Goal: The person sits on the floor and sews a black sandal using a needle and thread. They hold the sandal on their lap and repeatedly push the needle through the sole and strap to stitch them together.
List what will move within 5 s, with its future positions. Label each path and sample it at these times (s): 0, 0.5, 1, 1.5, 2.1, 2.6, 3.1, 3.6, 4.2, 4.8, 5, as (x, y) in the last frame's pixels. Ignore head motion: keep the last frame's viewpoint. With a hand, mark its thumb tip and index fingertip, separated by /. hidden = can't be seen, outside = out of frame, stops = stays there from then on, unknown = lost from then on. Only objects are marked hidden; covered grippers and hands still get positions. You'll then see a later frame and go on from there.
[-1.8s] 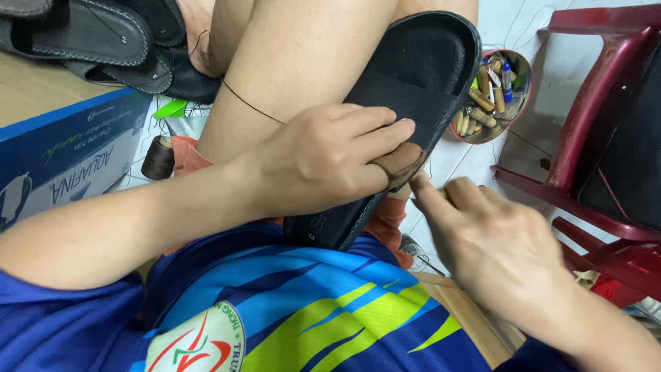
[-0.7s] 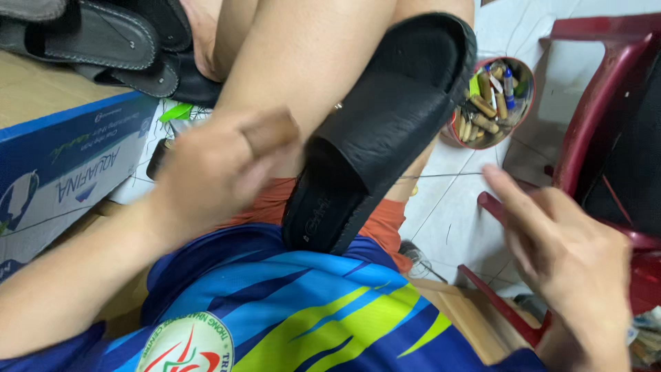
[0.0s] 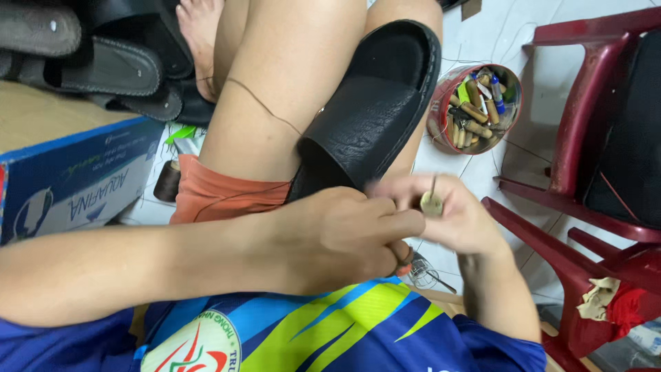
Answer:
black slide sandal: (362, 126) (362, 126) (362, 126) (378, 120) (380, 104) (379, 107) (360, 127) (370, 126) (372, 120) stops
stitching awl with brass collar: (432, 204) (569, 196) (435, 169) (403, 177) (418, 183) (421, 182) (420, 184) (428, 188) (436, 191) (569, 208) (487, 174)
dark sewing thread: (268, 109) (325, 196) (268, 110) (197, 209) (222, 123) (222, 123) (213, 158) (408, 173) (274, 108) (426, 189) (402, 168)
left hand: (390, 263)/(385, 265) (284, 191)/(276, 180) (156, 32)/(174, 50) (343, 163)/(317, 141) (397, 146)/(394, 157) (395, 154)/(411, 138) (328, 170)/(336, 176) (337, 190)/(343, 180) (403, 232)/(402, 231) (308, 135)/(317, 119) (291, 168)/(282, 152)
right hand: (402, 228)/(377, 193) (524, 188)/(544, 170) (393, 188)/(390, 186) (420, 202)/(401, 169) (414, 199)/(415, 183) (406, 189)/(418, 193) (407, 194)/(416, 159) (468, 216)/(440, 170) (412, 209)/(401, 190) (554, 217)/(560, 221) (445, 176)/(448, 157)

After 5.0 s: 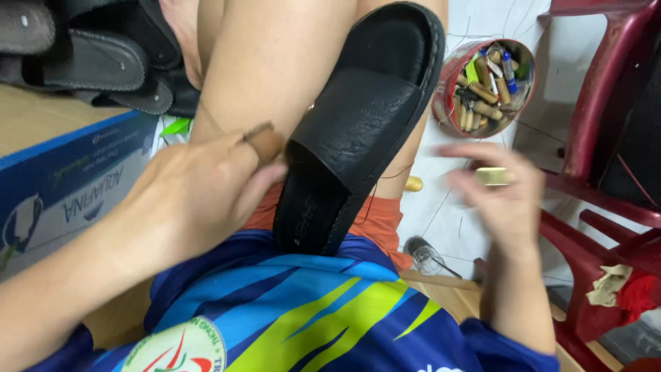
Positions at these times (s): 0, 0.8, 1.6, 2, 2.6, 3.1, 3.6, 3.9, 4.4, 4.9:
black slide sandal: (359, 126) (359, 126) (371, 126) (346, 137) (361, 132) stops
stitching awl with brass collar: (492, 177) (450, 183) (390, 173) (417, 183) (417, 186) (488, 201) (486, 194) (467, 192) (438, 189) (454, 183)
dark sewing thread: (398, 174) (250, 132) (226, 89) (194, 166) (201, 172) (412, 175) (259, 112) (455, 172) (383, 179) (258, 122)
left hand: (279, 177)/(270, 159) outside/(116, 43) (353, 203)/(366, 89) (306, 194)/(311, 199) (344, 184)/(344, 178) (273, 132)/(278, 117) (367, 255)/(378, 258) (341, 243)/(346, 238) (218, 208)/(257, 224) (74, 14)/(100, 23)
right hand: (446, 178)/(449, 157) (426, 204)/(429, 154) (426, 219)/(397, 171) (408, 198)/(402, 159) (403, 193)/(404, 164) (483, 206)/(471, 170) (444, 204)/(437, 203) outside (419, 233)/(406, 193) (438, 204)/(434, 151)

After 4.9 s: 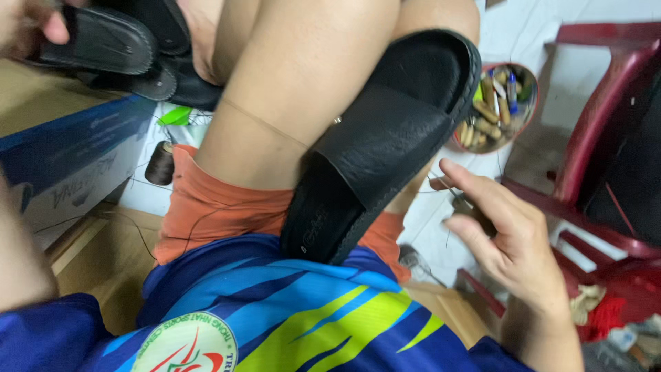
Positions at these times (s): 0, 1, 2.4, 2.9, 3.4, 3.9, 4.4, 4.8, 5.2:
stitching awl with brass collar: (467, 209) (403, 188) (467, 244) (468, 228) (525, 204) (466, 189) (416, 188) (410, 184) (408, 182)
dark sewing thread: (266, 124) (214, 135) (270, 118) (278, 127) (408, 192) (270, 106) (277, 133) (223, 110) (223, 110)
left hand: outside/(104, 5) (355, 240)/(403, 96) (424, 188)/(396, 202) (415, 288)/(396, 278) (285, 192)/(275, 174) (116, 12)/(141, 26) (256, 142)/(253, 32) (352, 217)/(417, 113) (362, 219)/(384, 121)
right hand: (449, 228)/(450, 174) (414, 212)/(408, 186) (467, 241)/(443, 207) (459, 244)/(449, 234) (484, 191)/(490, 175) (417, 202)/(417, 200) (444, 220)/(431, 184) (457, 230)/(423, 177) (441, 226)/(416, 182)

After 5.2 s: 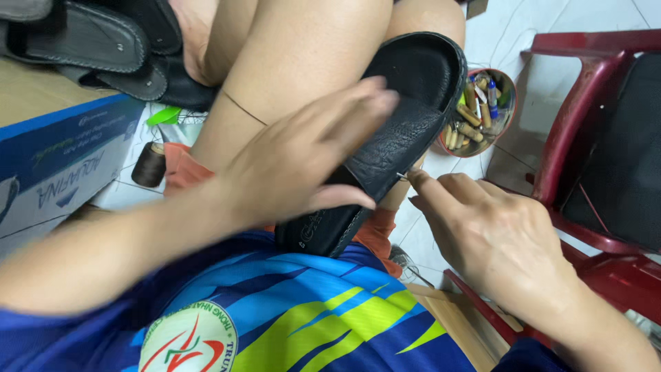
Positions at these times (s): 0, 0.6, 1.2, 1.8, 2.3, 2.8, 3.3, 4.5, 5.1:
black slide sandal: (387, 143) (381, 142) (373, 144) (381, 142) (375, 143) (375, 143) (375, 143) (375, 143) (382, 152)
stitching awl with brass collar: (406, 178) (434, 191) (446, 191) (434, 193) (501, 212) (480, 206) hidden (418, 181) (406, 177)
dark sewing thread: (245, 109) (200, 173) (302, 176) (197, 177) (435, 182) (292, 89) (462, 198) (318, 180) (218, 128)
left hand: (363, 214)/(385, 118) (353, 193)/(355, 185) (286, 191)/(294, 185) (362, 194)/(367, 182) (291, 147)/(307, 111) (388, 267)/(378, 266) (316, 178)/(323, 168) (232, 90)/(149, 74) (368, 211)/(439, 98)
right hand: (438, 219)/(414, 178) (426, 204)/(424, 170) (455, 218)/(412, 172) (415, 204)/(420, 170) (513, 220)/(491, 182) (436, 210)/(439, 214) (625, 239)/(623, 252) (446, 209)/(433, 177) (432, 209)/(413, 168)

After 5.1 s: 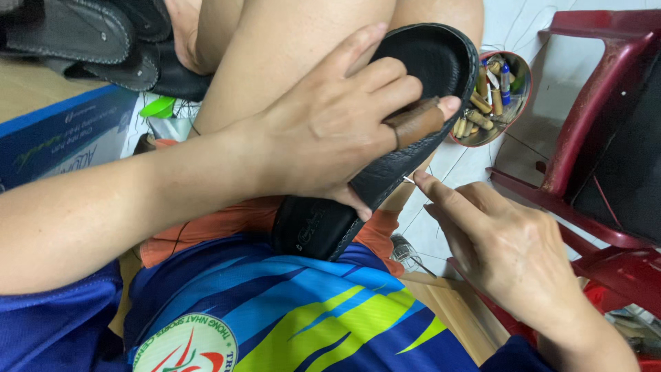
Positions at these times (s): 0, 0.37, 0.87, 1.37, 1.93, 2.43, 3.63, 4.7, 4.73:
black slide sandal: (387, 155) (388, 147) (386, 142) stops
stitching awl with brass collar: (413, 182) (431, 197) (444, 196) (515, 186) (462, 196) hidden (481, 196) (429, 175) (429, 177)
dark sewing thread: (196, 129) (196, 129) (205, 183) (467, 181) (279, 100) (445, 178) (254, 121) (198, 157) (195, 162)
left hand: (371, 218)/(455, 100) (342, 216)/(337, 137) (355, 197)/(364, 192) (324, 209)/(335, 186) (409, 264)/(405, 261) (356, 208)/(365, 190) outside (324, 211)/(317, 181) (318, 224)/(319, 204)
right hand: (440, 217)/(422, 173) (428, 214)/(444, 209) (431, 205)/(446, 181) (534, 205)/(523, 173) (434, 212)/(431, 197) (646, 239)/(633, 245) (456, 212)/(456, 173) (436, 212)/(432, 173) (439, 208)/(435, 169)

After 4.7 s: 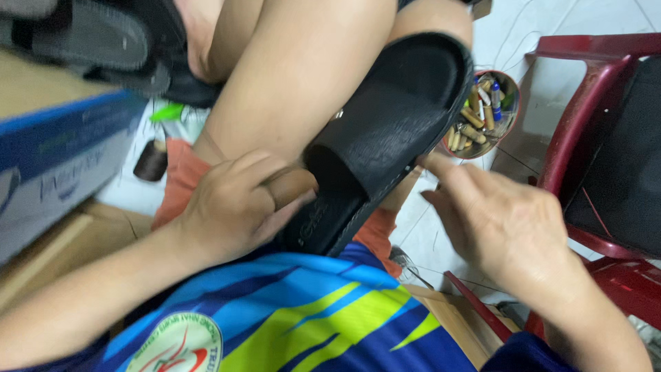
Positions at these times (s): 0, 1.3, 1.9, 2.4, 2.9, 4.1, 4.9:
stitching awl with brass collar: (421, 170) (459, 193) (598, 240) (471, 180) (421, 174) (442, 178) (487, 201)
dark sewing thread: (215, 147) (293, 83) (434, 189) (273, 102) (289, 116) (213, 157) (423, 171)
left hand: (322, 208)/(323, 189) (421, 255)/(424, 235) (303, 165)/(292, 152) outside/(136, 1) (324, 170)/(303, 40) (342, 176)/(349, 189) (296, 132)/(315, 112)
right hand: (431, 199)/(426, 163) (451, 216)/(438, 204) (572, 244)/(590, 248) (423, 194)/(422, 190) (449, 200)/(431, 168) (428, 189)/(442, 164) (491, 212)/(478, 180)

